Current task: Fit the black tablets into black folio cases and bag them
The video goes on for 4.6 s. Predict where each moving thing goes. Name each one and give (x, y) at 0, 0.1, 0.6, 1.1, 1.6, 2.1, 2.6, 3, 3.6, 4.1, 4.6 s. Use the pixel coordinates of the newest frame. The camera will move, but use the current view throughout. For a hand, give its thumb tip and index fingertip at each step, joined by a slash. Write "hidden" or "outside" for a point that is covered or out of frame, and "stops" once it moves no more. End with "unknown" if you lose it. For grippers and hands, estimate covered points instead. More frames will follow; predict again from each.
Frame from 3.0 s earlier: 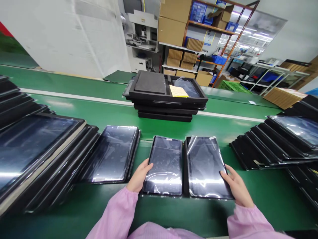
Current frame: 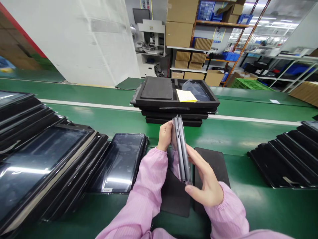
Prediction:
black tablet with protective film: (177, 151) (177, 151) (177, 151) (178, 157) (180, 157) (181, 162) (181, 162) (181, 163) (183, 165) (181, 164) (181, 163)
black tablet with protective film: (183, 149) (183, 150) (184, 150) (184, 156) (187, 157) (188, 161) (188, 162) (188, 161) (190, 165) (189, 163) (188, 162)
left hand: (170, 120)/(176, 129) (170, 120)/(176, 129) (171, 120)/(177, 128) (172, 122)/(176, 132) (175, 124)/(179, 134) (177, 129)/(178, 137) (176, 129)/(176, 138) (176, 128)/(176, 137) (179, 131)/(177, 139) (177, 129)/(177, 138) (177, 128)/(177, 137)
right hand: (183, 185)/(186, 145) (186, 184)/(186, 146) (190, 183)/(186, 147) (188, 178)/(184, 153) (187, 184)/(186, 154) (184, 191)/(187, 156) (189, 194)/(186, 156) (190, 193)/(186, 155) (192, 188)/(188, 156) (186, 194)/(187, 155) (184, 196)/(186, 152)

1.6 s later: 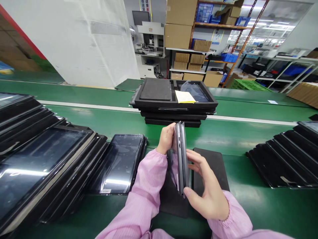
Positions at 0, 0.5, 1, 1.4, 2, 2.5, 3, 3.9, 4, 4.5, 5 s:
black tablet with protective film: (178, 158) (179, 162) (178, 163) (179, 163) (181, 166) (179, 164) (179, 164) stops
black tablet with protective film: (184, 157) (186, 162) (185, 162) (186, 162) (188, 165) (186, 164) (185, 162) stops
left hand: (173, 125)/(177, 135) (174, 130)/(177, 138) (173, 129)/(174, 138) (174, 129)/(174, 138) (176, 132)/(175, 139) (175, 130)/(175, 139) stops
right hand: (184, 185)/(183, 155) (182, 191)/(185, 156) (187, 194)/(184, 157) (188, 193)/(184, 155) (190, 188)/(185, 157) (184, 194)/(184, 155) (182, 196)/(183, 153) (189, 189)/(186, 152) (188, 189)/(185, 151) (190, 189)/(184, 150) (188, 187)/(184, 153)

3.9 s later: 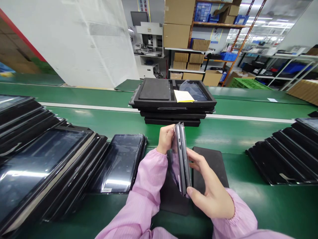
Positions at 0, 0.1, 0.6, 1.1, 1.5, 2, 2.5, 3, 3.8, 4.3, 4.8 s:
black tablet with protective film: (179, 159) (179, 160) (178, 158) (178, 159) (178, 164) (177, 167) (179, 171) (181, 175) (181, 179) (182, 181) (182, 183)
black tablet with protective film: (185, 158) (185, 158) (184, 157) (184, 158) (185, 163) (184, 166) (187, 171) (189, 174) (188, 178) (190, 181) (190, 182)
left hand: (173, 127)/(182, 133) (173, 127)/(182, 132) (173, 125)/(182, 133) (173, 127)/(179, 136) (173, 130)/(174, 139) (172, 132)/(174, 139) (174, 136)/(177, 143) (177, 140)/(178, 145) (177, 143)/(179, 146) (178, 145)/(180, 148) (179, 148)/(180, 149)
right hand: (187, 186)/(184, 149) (187, 186)/(183, 149) (189, 186)/(182, 148) (186, 184)/(182, 150) (187, 183)/(183, 154) (187, 184)/(182, 159) (186, 184)/(183, 156) (183, 182)/(179, 158) (190, 181)/(182, 155) (187, 179)/(182, 163) (186, 180)/(184, 167)

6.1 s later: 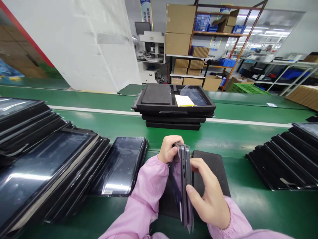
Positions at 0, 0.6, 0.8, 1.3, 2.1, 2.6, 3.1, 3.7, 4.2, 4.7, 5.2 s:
black tablet with protective film: (181, 184) (179, 187) (180, 183) (173, 167) (167, 169) (167, 170) (168, 169) (166, 172) (167, 174) stops
black tablet with protective film: (188, 183) (187, 186) (189, 182) (178, 166) (172, 168) (171, 169) (172, 169) (171, 172) (172, 173) stops
left hand: (177, 149)/(180, 151) (174, 152)/(179, 152) (161, 135)/(170, 138) (162, 122)/(169, 135) (160, 121)/(170, 135) (161, 121)/(170, 135) (161, 122)/(170, 135) (160, 122)/(171, 136) stops
right hand: (188, 181)/(182, 164) (181, 186)/(180, 168) (182, 188)/(182, 169) (173, 210)/(174, 169) (163, 226)/(172, 173) (166, 227)/(174, 176) (172, 220)/(174, 177) (167, 225)/(172, 181) (171, 215)/(173, 187) (174, 201)/(174, 190) (177, 205)/(174, 192)

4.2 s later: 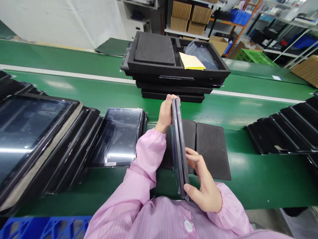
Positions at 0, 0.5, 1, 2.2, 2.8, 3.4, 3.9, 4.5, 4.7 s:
black tablet with protective film: (177, 146) (177, 148) (178, 148) (176, 139) (178, 146) (186, 151) (191, 147) (183, 158) (185, 159)
black tablet with protective film: (182, 145) (183, 147) (183, 148) (182, 137) (184, 146) (193, 149) (199, 145) (189, 158) (191, 158)
left hand: (168, 85)/(179, 107) (168, 85)/(179, 106) (168, 85)/(180, 107) (167, 89)/(176, 106) (167, 87)/(178, 107) (180, 96)/(183, 109) (183, 95)/(183, 108) (180, 96)/(185, 112) (181, 96)/(186, 112)
right hand: (183, 181)/(184, 158) (184, 170)/(184, 161) (188, 173)/(185, 163) (188, 152)/(179, 143) (190, 161)/(183, 154) (200, 158)/(192, 153) (203, 153)/(194, 149) (183, 141)/(193, 139) (186, 139)/(193, 138)

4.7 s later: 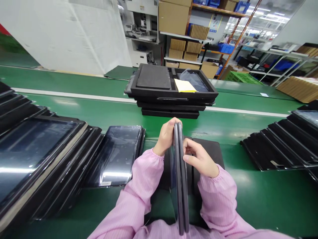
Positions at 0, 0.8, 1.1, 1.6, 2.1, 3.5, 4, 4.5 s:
black tablet with protective film: (178, 176) (186, 182) (187, 184) (190, 187) (182, 185) (174, 150) (178, 157) (177, 152)
black tablet with protective film: (183, 175) (192, 182) (194, 184) (197, 187) (187, 185) (181, 149) (187, 155) (185, 150)
left hand: (172, 118)/(179, 130) (184, 128)/(189, 138) (187, 130)/(191, 141) (192, 139)/(197, 146) (185, 131)/(192, 143) unknown
right hand: (178, 156)/(186, 155) (188, 152)/(198, 162) (189, 150)/(201, 164) (195, 152)/(202, 174) (188, 164)/(198, 170) (175, 177)/(185, 186) (181, 183)/(189, 182) (172, 193)/(190, 180)

